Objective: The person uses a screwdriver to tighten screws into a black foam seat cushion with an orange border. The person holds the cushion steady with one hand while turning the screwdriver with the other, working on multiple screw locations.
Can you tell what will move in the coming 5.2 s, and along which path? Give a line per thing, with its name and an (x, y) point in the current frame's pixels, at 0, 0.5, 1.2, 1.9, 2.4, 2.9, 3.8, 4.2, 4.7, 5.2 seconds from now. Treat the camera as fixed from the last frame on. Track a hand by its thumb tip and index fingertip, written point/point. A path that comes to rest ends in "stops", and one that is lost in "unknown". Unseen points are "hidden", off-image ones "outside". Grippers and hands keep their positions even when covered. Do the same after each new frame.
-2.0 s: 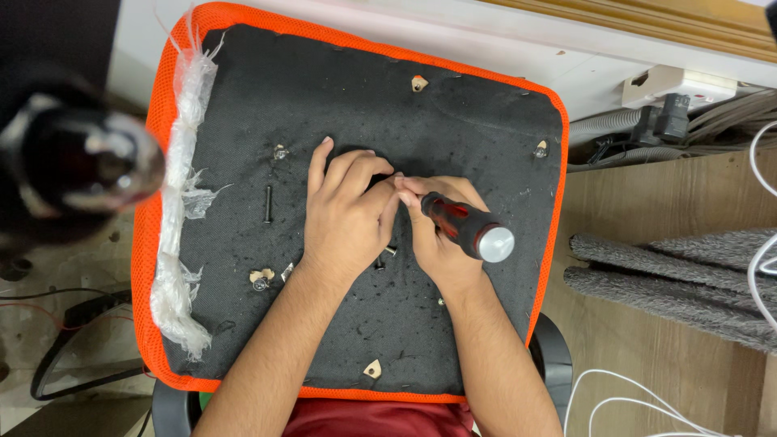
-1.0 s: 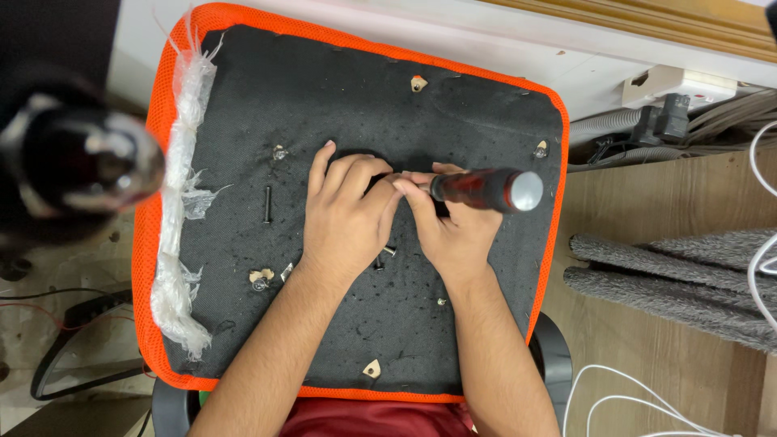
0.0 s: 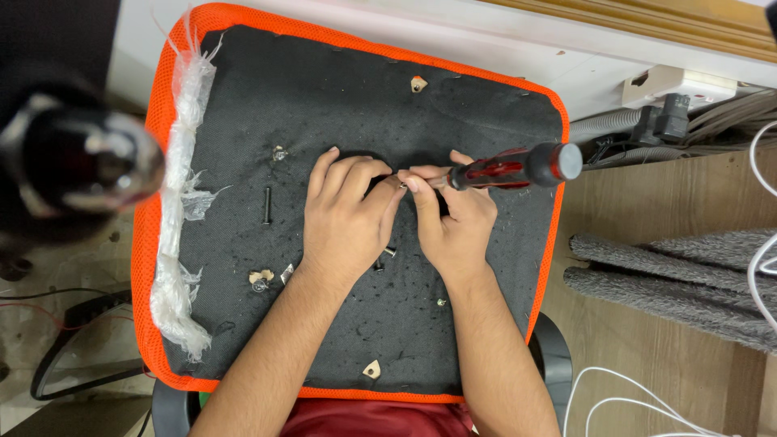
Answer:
red and black screwdriver: (495, 171) (503, 168) (496, 183) (499, 177) (497, 153) (499, 156) (471, 183) (466, 180) (455, 201) (477, 173)
right hand: (414, 177)/(409, 177) (422, 179)/(414, 172) (418, 178)/(419, 179) (421, 178)/(412, 166) (420, 173)/(414, 171) (421, 174)/(416, 172) (404, 178)/(402, 176) (403, 181)/(403, 181) (396, 183)/(394, 172) (404, 177)/(404, 175)

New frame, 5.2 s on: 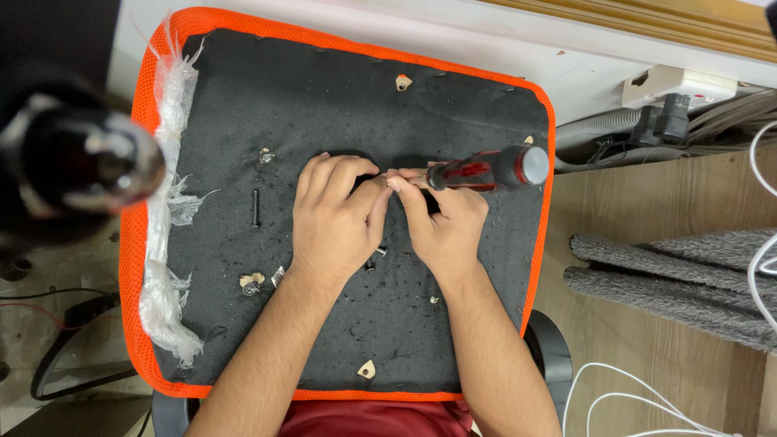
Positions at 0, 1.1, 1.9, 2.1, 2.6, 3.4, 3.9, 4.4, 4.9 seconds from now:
red and black screwdriver: (470, 172) (490, 177) (477, 199) (477, 201) (473, 194) (487, 179) (469, 212) (457, 125) (372, 130)
left hand: (388, 187)/(380, 185) (388, 191)/(381, 187) (390, 186)/(379, 184) (390, 186)/(379, 185) (392, 187)/(381, 183) (391, 189)/(385, 182) (391, 187)/(382, 160) (387, 186)/(375, 156) (388, 187)/(370, 188)
right hand: (396, 177)/(396, 175) (403, 181)/(397, 178) (401, 186)/(396, 173) (403, 184)/(394, 176) (395, 184)/(392, 178) (394, 179)/(399, 180) (393, 187)/(389, 185) (408, 195)/(404, 202) (395, 205)/(399, 217)

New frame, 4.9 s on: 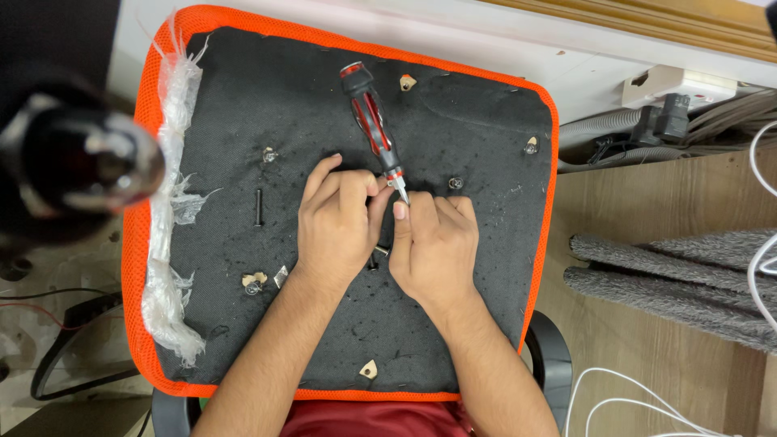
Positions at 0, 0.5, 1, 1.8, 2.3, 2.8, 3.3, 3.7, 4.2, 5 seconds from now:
red and black screwdriver: (374, 129) (375, 132) (398, 127) (500, 247) (450, 226) (429, 215) (433, 199) (430, 194) (433, 200) (441, 204)
left hand: (390, 186)/(372, 187) (390, 184)/(374, 194) (390, 185)/(380, 183) (395, 193)/(387, 180) (390, 189)/(383, 184) (390, 189)/(382, 186) (391, 189)/(382, 183) (391, 189)/(382, 183) (388, 188)/(385, 183) (389, 189)/(388, 180)
right hand: (397, 203)/(401, 216) (402, 208)/(407, 217) (418, 208)/(414, 206) (431, 201)/(427, 195) (402, 197)/(392, 193) (391, 193)/(392, 190) (389, 186)/(393, 181) stops

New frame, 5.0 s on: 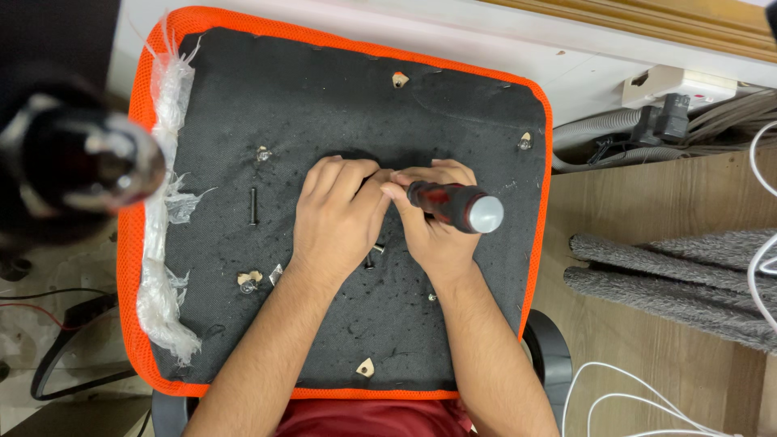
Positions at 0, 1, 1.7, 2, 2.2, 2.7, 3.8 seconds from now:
red and black screwdriver: (439, 202) (438, 195) (455, 198) (458, 199) (440, 194) (447, 195) (474, 189)
right hand: (384, 186)/(395, 179) (385, 185)/(392, 176) (389, 185)/(395, 178) (395, 185)/(394, 178) (385, 182)/(395, 177) (389, 186)/(394, 182) (403, 187)/(396, 167)

